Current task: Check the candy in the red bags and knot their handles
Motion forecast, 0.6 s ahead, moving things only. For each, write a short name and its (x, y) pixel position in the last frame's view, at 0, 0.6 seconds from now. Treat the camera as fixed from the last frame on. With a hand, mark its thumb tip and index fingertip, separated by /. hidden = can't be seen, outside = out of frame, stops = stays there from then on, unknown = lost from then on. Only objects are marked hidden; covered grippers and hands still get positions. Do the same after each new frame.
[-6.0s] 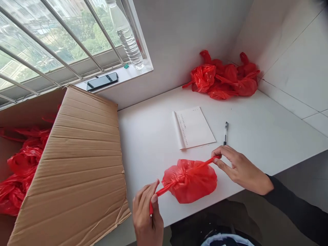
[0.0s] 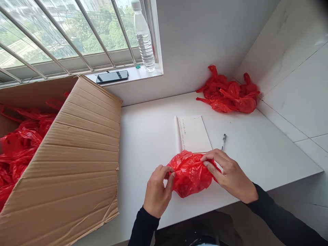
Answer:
left hand: (173, 174)/(175, 176) (177, 179)/(177, 170)

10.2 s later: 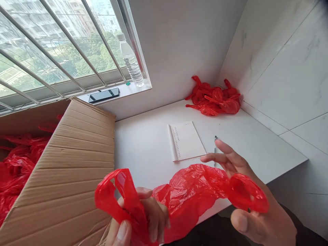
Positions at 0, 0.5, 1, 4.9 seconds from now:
red plastic candy bag: (187, 197) (186, 204) hidden (180, 206)
right hand: (238, 224)/(220, 149) (236, 193)/(229, 195) unknown

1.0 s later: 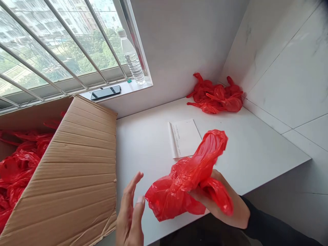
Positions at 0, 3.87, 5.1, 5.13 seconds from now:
red plastic candy bag: hidden (177, 200) (179, 189) (179, 191)
left hand: (144, 198)/(144, 179) (181, 191)/(186, 200) (149, 207)/(152, 187) (148, 208)/(150, 188)

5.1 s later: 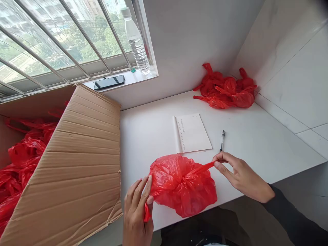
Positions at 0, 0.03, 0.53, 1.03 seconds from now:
left hand: (152, 199)/(156, 180) (151, 200)/(154, 180) (182, 203)/(178, 181) (183, 201)/(177, 179)
right hand: (213, 164)/(214, 168) (213, 164)/(214, 168) (192, 195)/(188, 182) (190, 190)/(186, 172)

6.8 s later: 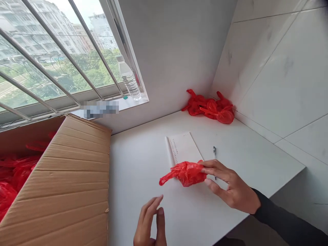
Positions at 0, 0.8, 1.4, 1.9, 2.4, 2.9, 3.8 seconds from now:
red plastic candy bag: (188, 174) (193, 201) (190, 200) (189, 201) (189, 201) (188, 201) (194, 205)
left hand: (161, 212)/(161, 196) (184, 214)/(187, 213) (184, 218)/(190, 199) (185, 218)/(191, 202) (182, 217)/(191, 203) (181, 218)/(192, 204) (175, 210)/(177, 210)
right hand: (208, 181)/(198, 172) (207, 208)/(201, 205) (191, 212)/(187, 214) (194, 207)/(194, 214) (192, 210)/(190, 214) (194, 208)/(193, 215) (207, 197)/(207, 201)

